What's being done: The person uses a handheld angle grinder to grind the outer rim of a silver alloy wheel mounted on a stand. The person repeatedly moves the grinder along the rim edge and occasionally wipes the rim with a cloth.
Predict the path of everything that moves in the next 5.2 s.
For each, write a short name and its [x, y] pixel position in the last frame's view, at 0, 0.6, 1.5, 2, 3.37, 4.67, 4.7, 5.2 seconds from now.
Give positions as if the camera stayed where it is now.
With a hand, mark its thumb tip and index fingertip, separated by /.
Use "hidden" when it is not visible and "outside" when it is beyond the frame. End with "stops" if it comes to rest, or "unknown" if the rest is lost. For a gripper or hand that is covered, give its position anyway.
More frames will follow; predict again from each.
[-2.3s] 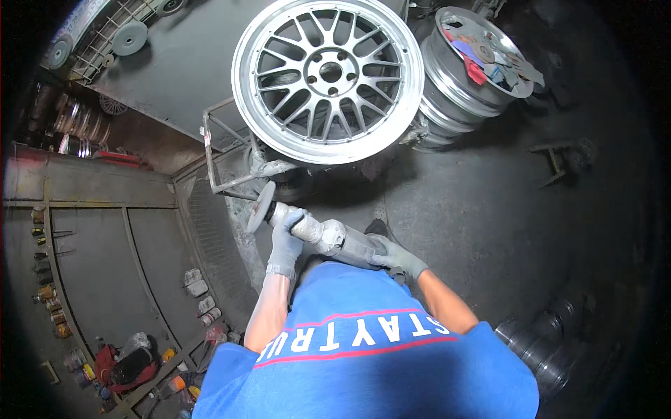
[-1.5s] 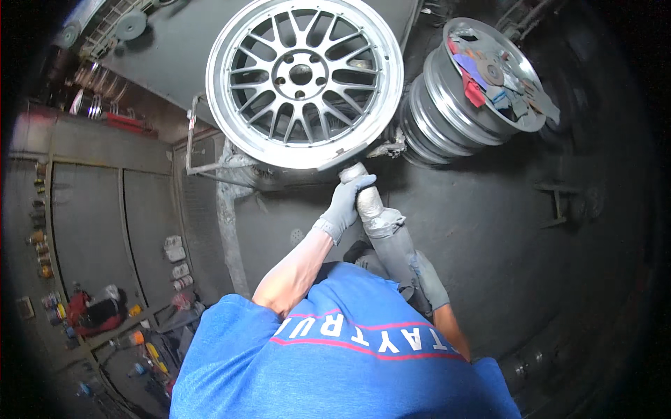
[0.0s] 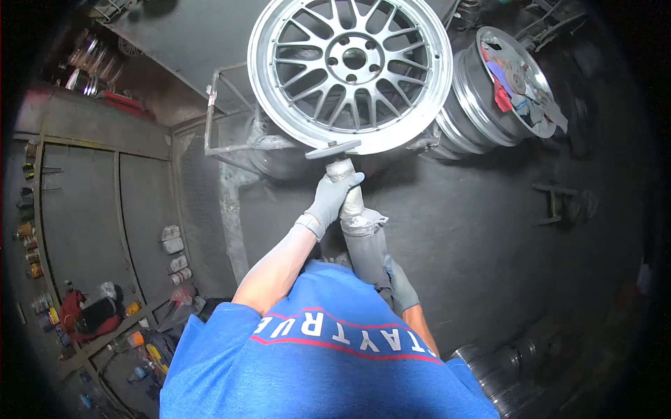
gray handheld grinder: [361, 222] [444, 205] [403, 203] [401, 205] [365, 221] [450, 190] [443, 190] [360, 211]
left hand: [362, 176]/[354, 173] [431, 164]/[426, 161] [385, 156]/[377, 153] [388, 162]/[381, 160] [363, 177]/[358, 173] [426, 153]/[424, 151] [418, 154]/[417, 152] [331, 178]/[330, 176]
right hand: [389, 255]/[371, 257] [473, 234]/[463, 232] [439, 229]/[427, 231] [437, 234]/[427, 234] [392, 259]/[386, 254] [486, 215]/[482, 207] [480, 214]/[475, 208] [399, 221]/[393, 221]

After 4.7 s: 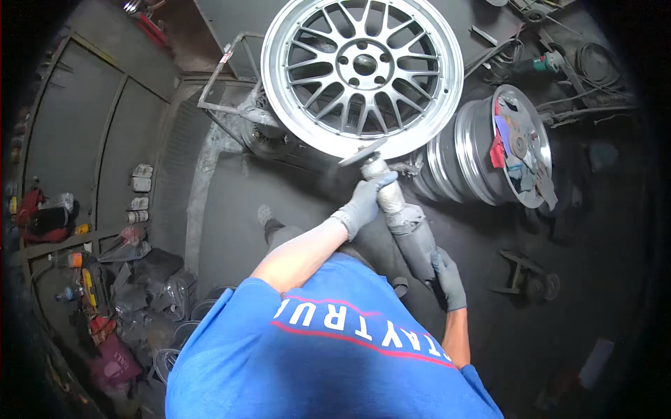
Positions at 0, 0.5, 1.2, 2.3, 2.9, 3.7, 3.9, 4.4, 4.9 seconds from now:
gray handheld grinder: [405, 218] [317, 211] [218, 222] [295, 217] [340, 234] [306, 207] [337, 230] [379, 237] [323, 203]
left hand: [392, 175]/[392, 173] [300, 168]/[300, 167] [187, 199]/[190, 196] [296, 174]/[287, 173] [357, 186]/[353, 183] [313, 156]/[312, 153] [345, 183]/[343, 178] [381, 186]/[380, 187] [317, 154]/[319, 152]
right hand: [434, 253]/[432, 246] [353, 233]/[348, 232] [449, 94]/[459, 108] [310, 251]/[310, 244] [345, 276]/[343, 272] [321, 248]/[321, 244] [351, 268]/[350, 263] [391, 274]/[393, 269] [345, 243]/[346, 239]

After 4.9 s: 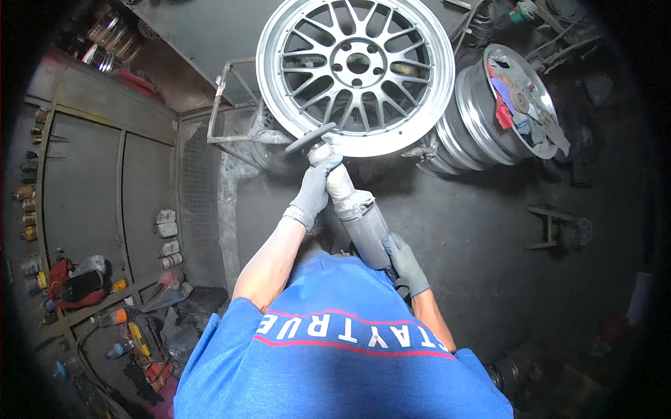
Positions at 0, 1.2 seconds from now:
gray handheld grinder: [354, 205] [397, 191]
left hand: [337, 160]/[339, 158] [365, 157]/[366, 157]
right hand: [384, 238]/[383, 234] [436, 208]/[430, 207]

